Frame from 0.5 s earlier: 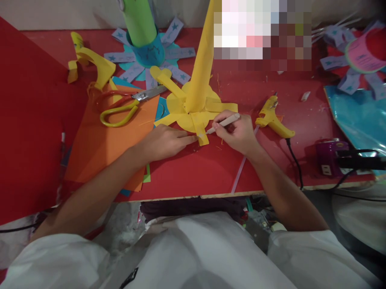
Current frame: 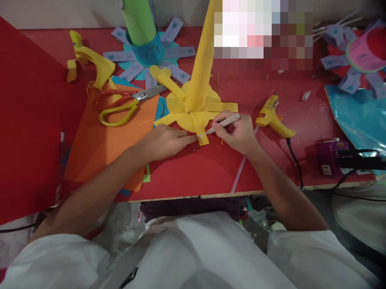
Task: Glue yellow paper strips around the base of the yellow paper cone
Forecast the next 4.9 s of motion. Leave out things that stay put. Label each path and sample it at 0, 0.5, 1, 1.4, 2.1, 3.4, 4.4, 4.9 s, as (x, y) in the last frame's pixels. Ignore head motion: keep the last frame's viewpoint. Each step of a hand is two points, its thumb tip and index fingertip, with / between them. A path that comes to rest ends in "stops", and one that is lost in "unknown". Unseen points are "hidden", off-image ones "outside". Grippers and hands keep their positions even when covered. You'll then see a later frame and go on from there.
white pen: (224, 124) (221, 125) (220, 125) (219, 126) (219, 127) (219, 129) (222, 126) (246, 107)
left hand: (182, 139)/(195, 137) (182, 138)/(195, 137) (183, 138)/(196, 137) (183, 138)/(196, 137) (182, 139)/(195, 137) (183, 138)/(195, 137) (183, 139)/(195, 138) (201, 85)/(209, 18)
right hand: (210, 125)/(213, 129) (210, 126)/(211, 131) (209, 128)/(210, 131) (209, 129)/(209, 133) (210, 129)/(210, 132) (208, 130)/(209, 133) (211, 127)/(213, 132) (238, 103)/(233, 111)

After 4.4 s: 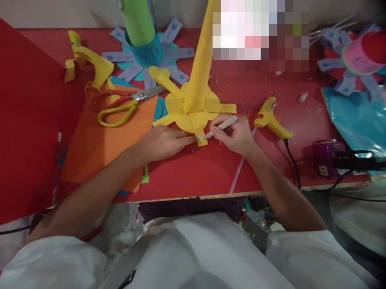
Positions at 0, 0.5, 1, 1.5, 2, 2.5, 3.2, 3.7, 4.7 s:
yellow paper cone with round base and strips: (197, 89) (197, 87) (198, 83) (192, 73) (197, 85) (196, 91) (195, 97) stops
white pen: (221, 127) (244, 109) (260, 102) (260, 102) (260, 103) (236, 116) (217, 123) stops
left hand: (182, 140)/(194, 138) (200, 86)/(207, 20) (215, 29)/(221, 39) outside/(234, 7) outside/(210, 25) unknown
right hand: (209, 128)/(212, 133) (236, 105)/(232, 112) (255, 95)/(248, 106) (256, 94)/(249, 105) (255, 96)/(250, 106) (226, 113)/(223, 119) (206, 125)/(206, 126) stops

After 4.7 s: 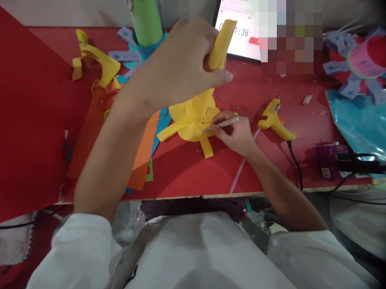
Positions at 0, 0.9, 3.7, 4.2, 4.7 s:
white pen: (221, 124) (224, 130) (226, 135) (227, 135) (226, 138)
right hand: (211, 126)/(213, 127) (213, 135)/(212, 136) (214, 138)/(217, 141) (216, 138)/(218, 141) (215, 143)/(216, 145)

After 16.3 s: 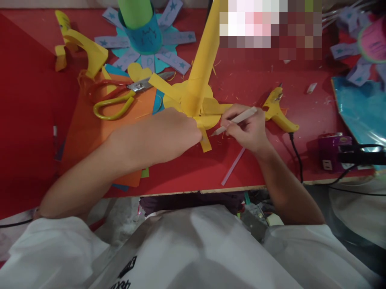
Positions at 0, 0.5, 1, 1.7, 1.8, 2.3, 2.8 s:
yellow paper cone with round base and strips: (196, 89) (196, 89) (199, 86) (207, 79) (209, 81) (213, 77) (212, 75)
white pen: (235, 121) (250, 111) (255, 109) (263, 107) (262, 107) (255, 111) (257, 111)
left hand: (179, 135)/(177, 146) (189, 87)/(198, 17) (210, 70)/(213, 58) (225, 54)/(215, 38) (227, 60)/(215, 47) (232, 51)/(217, 24) (223, 33)/outside
right hand: (220, 123)/(223, 129) (237, 107)/(236, 116) (242, 104)/(240, 114) (248, 103)/(246, 113) (244, 104)/(242, 114) (238, 109)/(236, 116) (242, 107)/(241, 115)

